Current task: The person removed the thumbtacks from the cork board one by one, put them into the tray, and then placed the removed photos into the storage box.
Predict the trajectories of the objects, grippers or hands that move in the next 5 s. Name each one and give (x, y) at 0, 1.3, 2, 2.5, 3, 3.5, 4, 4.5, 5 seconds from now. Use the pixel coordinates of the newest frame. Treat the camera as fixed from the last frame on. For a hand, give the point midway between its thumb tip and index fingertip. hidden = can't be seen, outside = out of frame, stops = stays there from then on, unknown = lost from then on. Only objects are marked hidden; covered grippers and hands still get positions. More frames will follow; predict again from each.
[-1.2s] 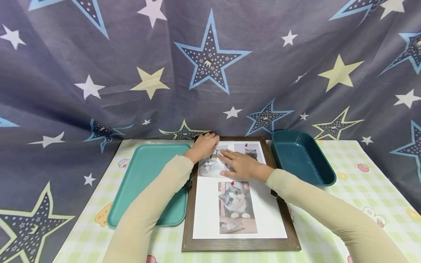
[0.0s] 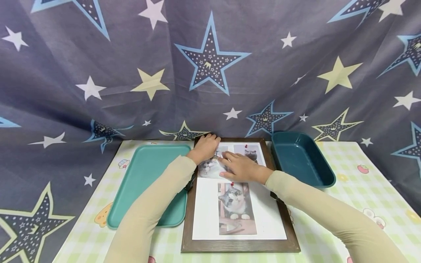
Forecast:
left hand: (213, 145) (211, 144) (212, 143) (212, 144) (212, 144) (211, 144) (210, 142) (210, 143) (206, 139)

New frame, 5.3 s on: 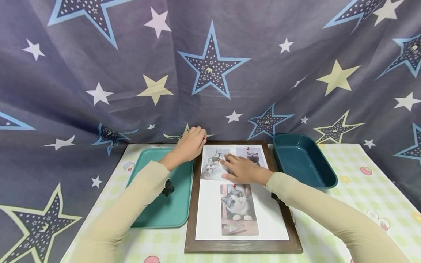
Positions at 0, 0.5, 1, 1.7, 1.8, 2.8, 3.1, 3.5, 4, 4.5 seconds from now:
left hand: (200, 140) (186, 144) (173, 150) (168, 156) (167, 157) (165, 160) (163, 159) (162, 159) (163, 159) (166, 159)

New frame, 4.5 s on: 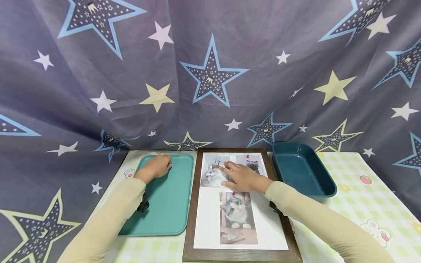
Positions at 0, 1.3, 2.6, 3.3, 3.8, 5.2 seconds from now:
left hand: (166, 165) (173, 157) (199, 154) (199, 154) (200, 157) (201, 163)

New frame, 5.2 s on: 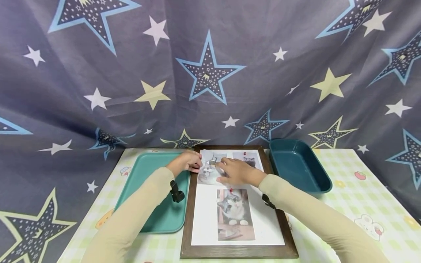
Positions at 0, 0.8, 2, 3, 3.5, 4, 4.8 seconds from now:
photo of a white and grey cat: (212, 168) (213, 168) (213, 167) (247, 146) (275, 148) (280, 149) (293, 135)
left hand: (198, 160) (198, 161) (198, 160) (228, 139) (254, 139) (259, 140) (272, 128)
right hand: (211, 171) (266, 145) (308, 158) stops

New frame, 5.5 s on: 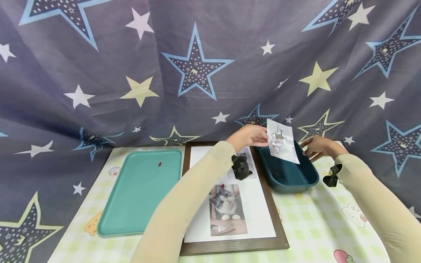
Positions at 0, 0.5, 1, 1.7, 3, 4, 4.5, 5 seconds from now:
photo of a white and grey cat: (282, 141) (280, 149) (282, 153) (284, 157) (287, 162) (284, 164) stops
left hand: (264, 135) (265, 144) (265, 148) (269, 153) (272, 148) (265, 141) stops

